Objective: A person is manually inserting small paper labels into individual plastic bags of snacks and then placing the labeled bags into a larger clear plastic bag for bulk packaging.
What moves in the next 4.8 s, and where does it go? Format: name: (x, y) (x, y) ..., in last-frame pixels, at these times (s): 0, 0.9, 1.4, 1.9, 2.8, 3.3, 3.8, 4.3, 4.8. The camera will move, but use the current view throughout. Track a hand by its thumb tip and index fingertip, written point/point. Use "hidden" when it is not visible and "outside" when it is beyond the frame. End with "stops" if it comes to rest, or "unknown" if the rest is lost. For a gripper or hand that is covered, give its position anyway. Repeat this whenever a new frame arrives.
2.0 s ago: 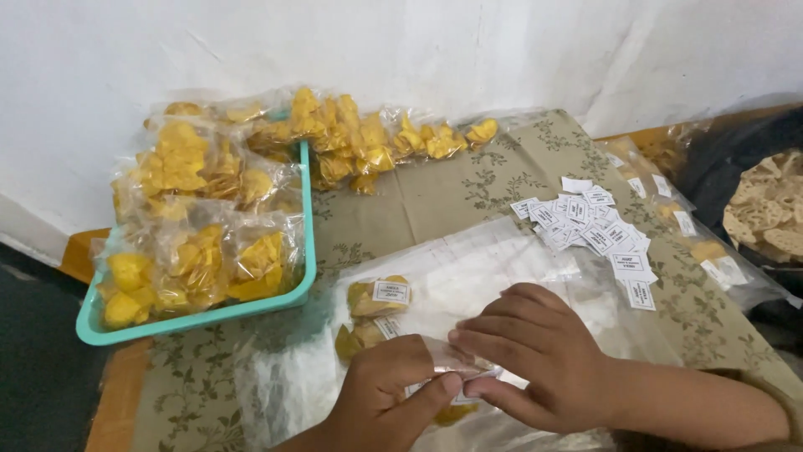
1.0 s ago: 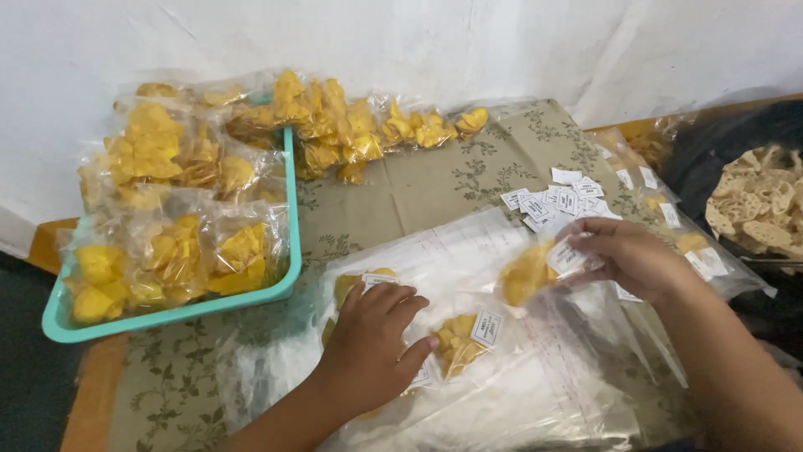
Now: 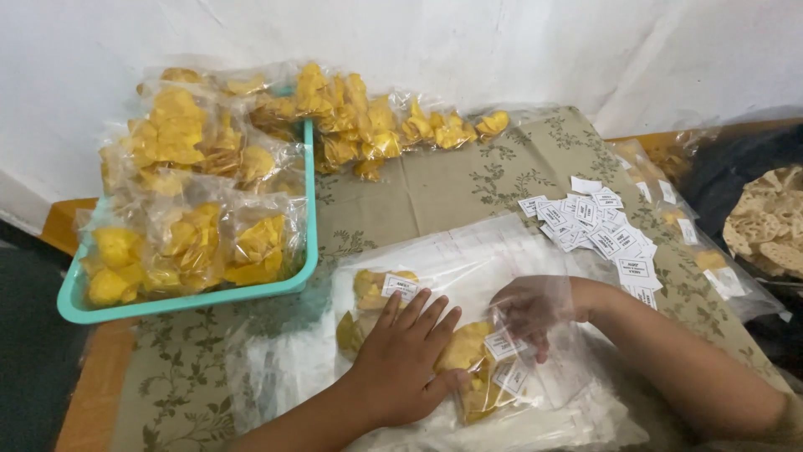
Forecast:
small clear bag of yellow chips: (494, 123) (488, 121) (492, 121) (437, 351) (471, 338) (454, 327) stops
left hand: (467, 374)/(457, 312) (469, 368)/(453, 308) (472, 370)/(455, 298) (426, 312)/(460, 305) (471, 353)/(467, 354) (462, 356)/(452, 331) (464, 368)/(459, 338) (465, 363)/(461, 340) (460, 358)/(456, 334)
right hand: (533, 350)/(505, 336) (495, 109)/(501, 122) (509, 105)/(496, 114) (607, 383)/(475, 344) (581, 238)/(585, 230) (573, 191)/(563, 177) (545, 230)/(543, 197) (547, 237)/(538, 193) (544, 205)/(552, 199)

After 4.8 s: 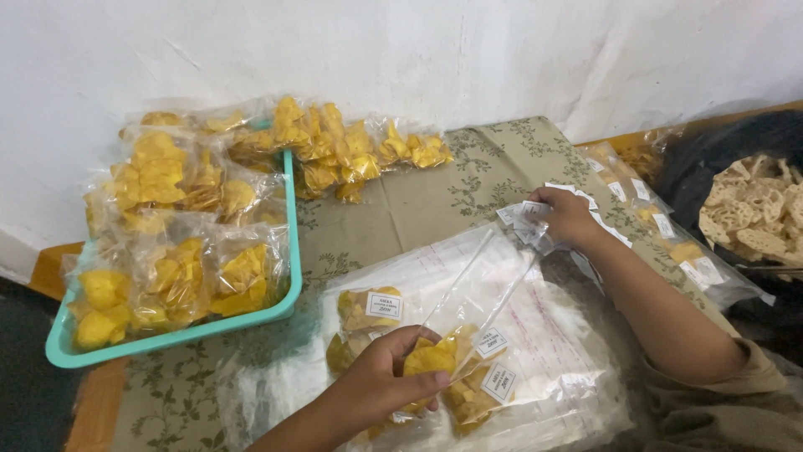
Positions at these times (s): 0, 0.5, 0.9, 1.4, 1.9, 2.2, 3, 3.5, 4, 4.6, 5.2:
small clear bag of yellow chips: (439, 348) (438, 348) (434, 351) (435, 353) (430, 348) (432, 350) (431, 370) (427, 371) (427, 370) (434, 388) (544, 248)
small white printed paper label: (537, 211) (526, 220) (523, 273) (494, 299) (463, 310) (451, 320) (441, 356) (431, 356) (431, 358) (441, 375) (555, 236)
left hand: (447, 376)/(444, 352) (449, 377)/(443, 361) (445, 375)/(439, 353) (445, 376)/(443, 350) (441, 362)/(445, 344) (438, 362)/(432, 334) (450, 377)/(451, 347) (436, 352)/(447, 339) (423, 342)/(439, 336) (433, 360)/(454, 331) (418, 337)/(423, 320)
right hand: (524, 216)/(530, 210) (536, 214)/(534, 211) (574, 231)/(516, 276) (524, 304)/(495, 291) (495, 319)/(475, 297) (483, 316)/(478, 318) (469, 335)/(447, 329) (476, 317)/(472, 315) (489, 285)/(480, 311) (471, 383)/(469, 303) (581, 211)/(562, 230)

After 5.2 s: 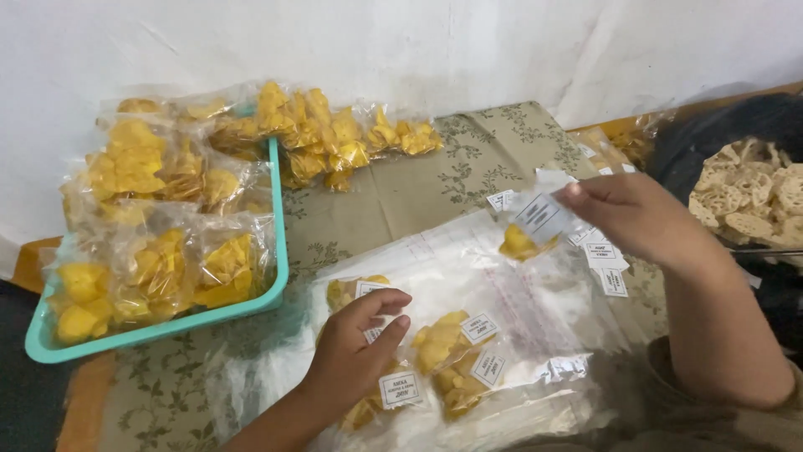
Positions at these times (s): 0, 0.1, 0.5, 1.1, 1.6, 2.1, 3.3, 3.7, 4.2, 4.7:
small clear bag of yellow chips: (449, 339) (449, 339) (449, 339) (449, 339) (449, 339) (449, 339) (449, 339) (442, 327) (438, 301) (434, 276)
small clear bag of yellow chips: (529, 230) (554, 210) (573, 265) (586, 245) (512, 283) (488, 317) (433, 277) (424, 280) (447, 198) (448, 363)
small white printed paper label: (541, 217) (562, 198) (566, 250) (582, 228) (511, 267) (494, 300) (438, 259) (435, 265) (457, 172) hidden
large clear plastic bag of labeled snack packets: (424, 348) (424, 348) (424, 348) (432, 339) (439, 334) (441, 327) (420, 330) (418, 316) (412, 193) (419, 338)
left hand: (404, 320)/(410, 304) (409, 327)/(411, 309) (439, 296)/(436, 298) (519, 263)/(522, 263) (525, 233)/(528, 232) (511, 220)/(510, 220) (445, 275)/(427, 231) (436, 256)/(429, 241) (366, 177)/(346, 155) (348, 409)/(357, 422)
right hand: (566, 192)/(548, 211) (578, 177)/(572, 203) (562, 229)/(562, 238) (577, 203)/(585, 225) (530, 243)/(526, 252) (512, 293)/(519, 297) (467, 267)/(464, 252) (541, 182)/(509, 184) (521, 146)/(540, 139) (510, 424)/(490, 415)

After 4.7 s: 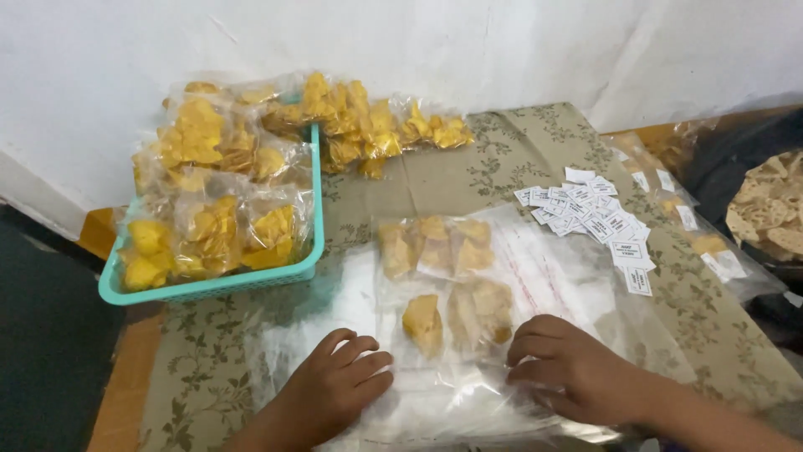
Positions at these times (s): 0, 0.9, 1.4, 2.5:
large clear plastic bag of labeled snack packets: (444, 301) (442, 291) (433, 290) (720, 136)
left hand: (373, 368)/(381, 380) (384, 341)/(381, 332) (366, 323)/(369, 297) (349, 298)/(359, 292)
right hand: (525, 389)/(506, 383) (495, 379)/(499, 368) (460, 333)/(435, 304) (744, 129)/(744, 131)

